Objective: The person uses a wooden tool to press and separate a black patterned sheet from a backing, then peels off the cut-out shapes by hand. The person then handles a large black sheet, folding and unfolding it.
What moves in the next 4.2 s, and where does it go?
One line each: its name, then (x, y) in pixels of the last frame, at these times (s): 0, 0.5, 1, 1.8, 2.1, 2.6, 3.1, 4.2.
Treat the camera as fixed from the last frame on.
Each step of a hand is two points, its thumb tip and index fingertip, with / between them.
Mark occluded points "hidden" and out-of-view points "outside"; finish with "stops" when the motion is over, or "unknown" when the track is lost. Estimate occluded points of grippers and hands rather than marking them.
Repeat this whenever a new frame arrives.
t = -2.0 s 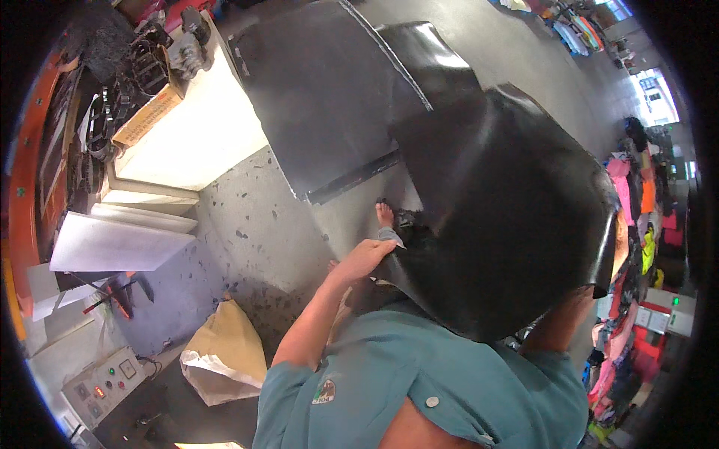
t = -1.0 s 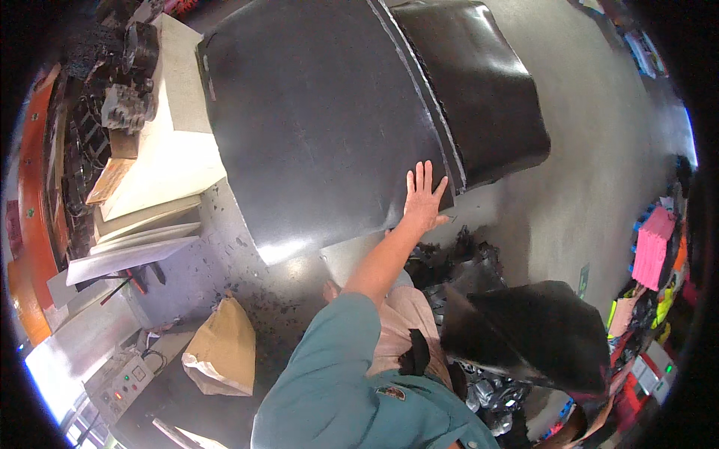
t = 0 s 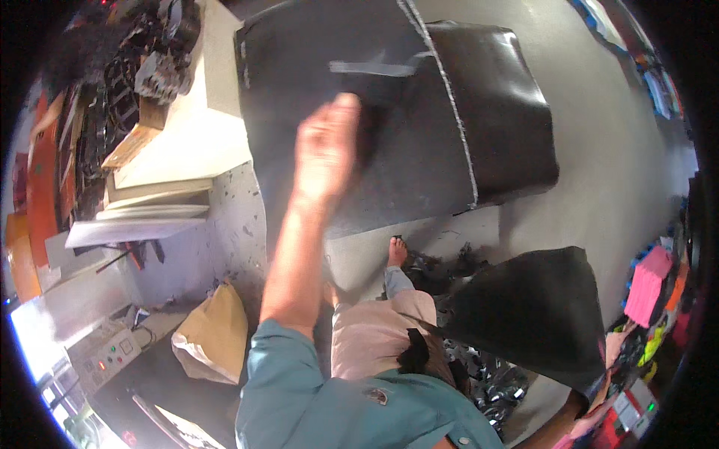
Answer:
large glossy black sheet: (528, 312) (507, 314) (507, 309) (490, 292) (485, 306) (484, 345) (427, 352) (471, 309)
large matte black sheet with pale edge: (331, 95) (335, 87) (353, 128) (345, 123) (354, 155) (350, 153) (350, 153) (317, 127)
left hand: (349, 103)/(359, 131) (318, 132)/(332, 147) (426, 226)/(429, 204) (287, 215)/(271, 210) (276, 216)/(265, 213) (413, 299)/(412, 300) (348, 301)/(348, 305) (415, 178)/(414, 181)
right hand: (607, 368)/(607, 357) (593, 375)/(594, 368) (592, 389)/(592, 373) (587, 371)/(587, 355) (580, 377)/(575, 367) (575, 419)/(578, 403) (564, 420)/(563, 405) (580, 377)/(569, 367)

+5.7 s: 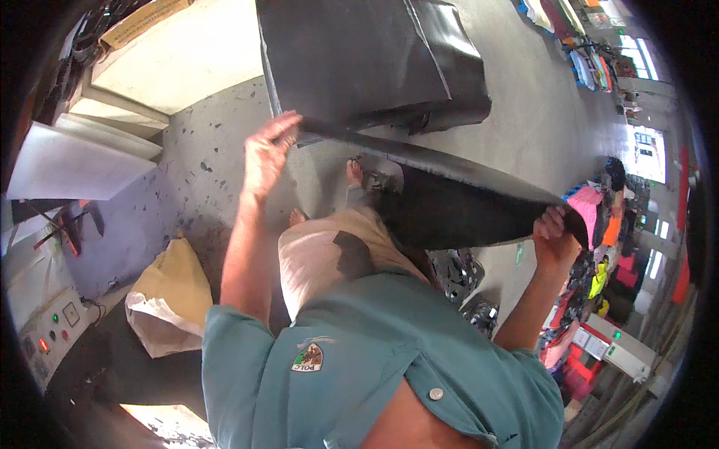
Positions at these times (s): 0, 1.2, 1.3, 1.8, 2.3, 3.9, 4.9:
large glossy black sheet: (449, 200) (359, 147) (352, 166) (297, 308) (310, 304) (320, 224) (281, 320)
left hand: (291, 136)/(298, 118) (349, 302)/(330, 310) (356, 319)/(338, 328) (359, 361)/(350, 367) (378, 336)/(367, 333) (279, 279)/(281, 267) (345, 281)/(323, 263)
right hand: (571, 211)/(568, 218) (431, 144)/(432, 153) (415, 145)/(416, 159) (367, 222)/(333, 247) (353, 259)/(344, 247) (491, 52)/(470, 32) (296, 331)/(276, 339)

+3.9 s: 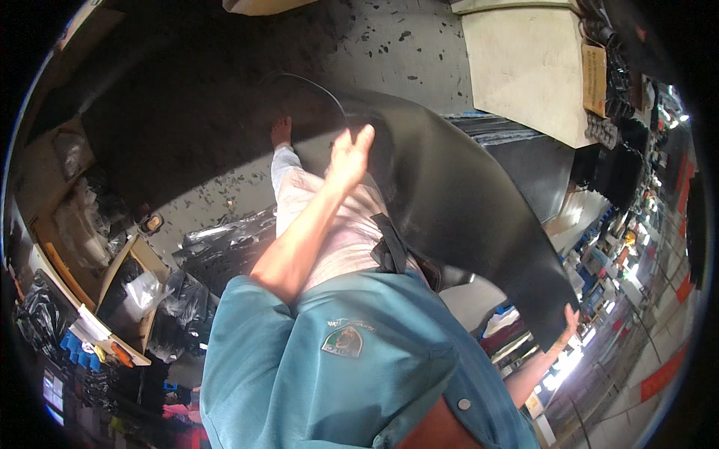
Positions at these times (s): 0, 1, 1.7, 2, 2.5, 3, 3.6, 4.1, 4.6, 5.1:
large glossy black sheet: (455, 196) (362, 143) (332, 154) (347, 158) (377, 155) (395, 158) (358, 174) (242, 165) (41, 257) (51, 147)
left hand: (368, 130)/(368, 129) (427, 233)/(437, 205) (205, 56)/(227, 52) (244, 35)/(256, 42) (233, 119)/(247, 85) (213, 191)/(185, 108) (169, 280)/(146, 177) (92, 314)/(58, 237) (51, 283)/(35, 224) unknown
right hand: (569, 308)/(569, 296) (458, 209)/(453, 179) (479, 264)/(472, 247) (474, 277)/(465, 260) (530, 232)/(537, 213) (549, 183)/(541, 158) (565, 165)/(555, 137) (491, 126)/(489, 107) (303, 235)/(332, 108) (50, 170)/(57, 180)

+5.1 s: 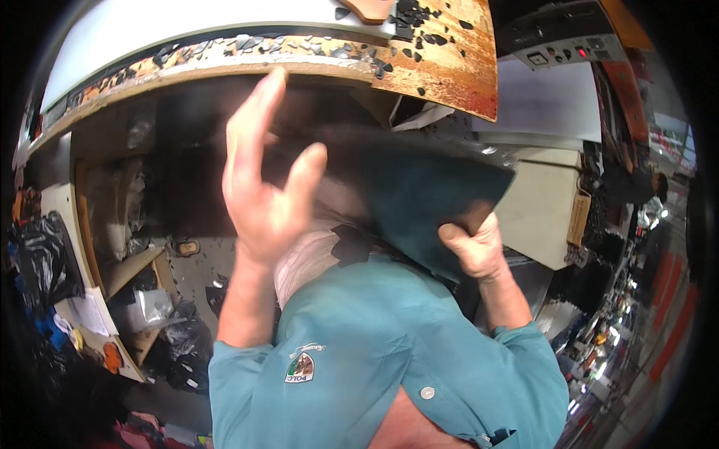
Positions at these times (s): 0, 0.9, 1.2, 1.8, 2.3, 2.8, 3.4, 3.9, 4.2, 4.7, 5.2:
large glossy black sheet: (404, 191) (412, 175) (279, 198) (351, 277) (398, 287) (429, 257) (321, 271) (419, 293) outside (219, 115) (227, 82)
left hand: (325, 145)/(286, 85) (303, 78)/(312, 63) (250, 90)/(275, 127) (345, 190)/(343, 192) (462, 264)/(467, 258) (439, 216)/(432, 198) (305, 218)/(307, 224) (387, 182)/(383, 169) (49, 158)/(76, 105) (117, 228)/(126, 216) (127, 218)/(136, 210)
right hand: (436, 221)/(439, 232) (433, 247)/(433, 268) (270, 253)/(279, 247) (313, 303)/(319, 292) (387, 320)/(380, 311) (443, 330)/(437, 306) (370, 310)/(367, 313) (487, 350)/(483, 349) (599, 413)/(616, 396) (389, 146)/(403, 128) (391, 156)/(402, 140)

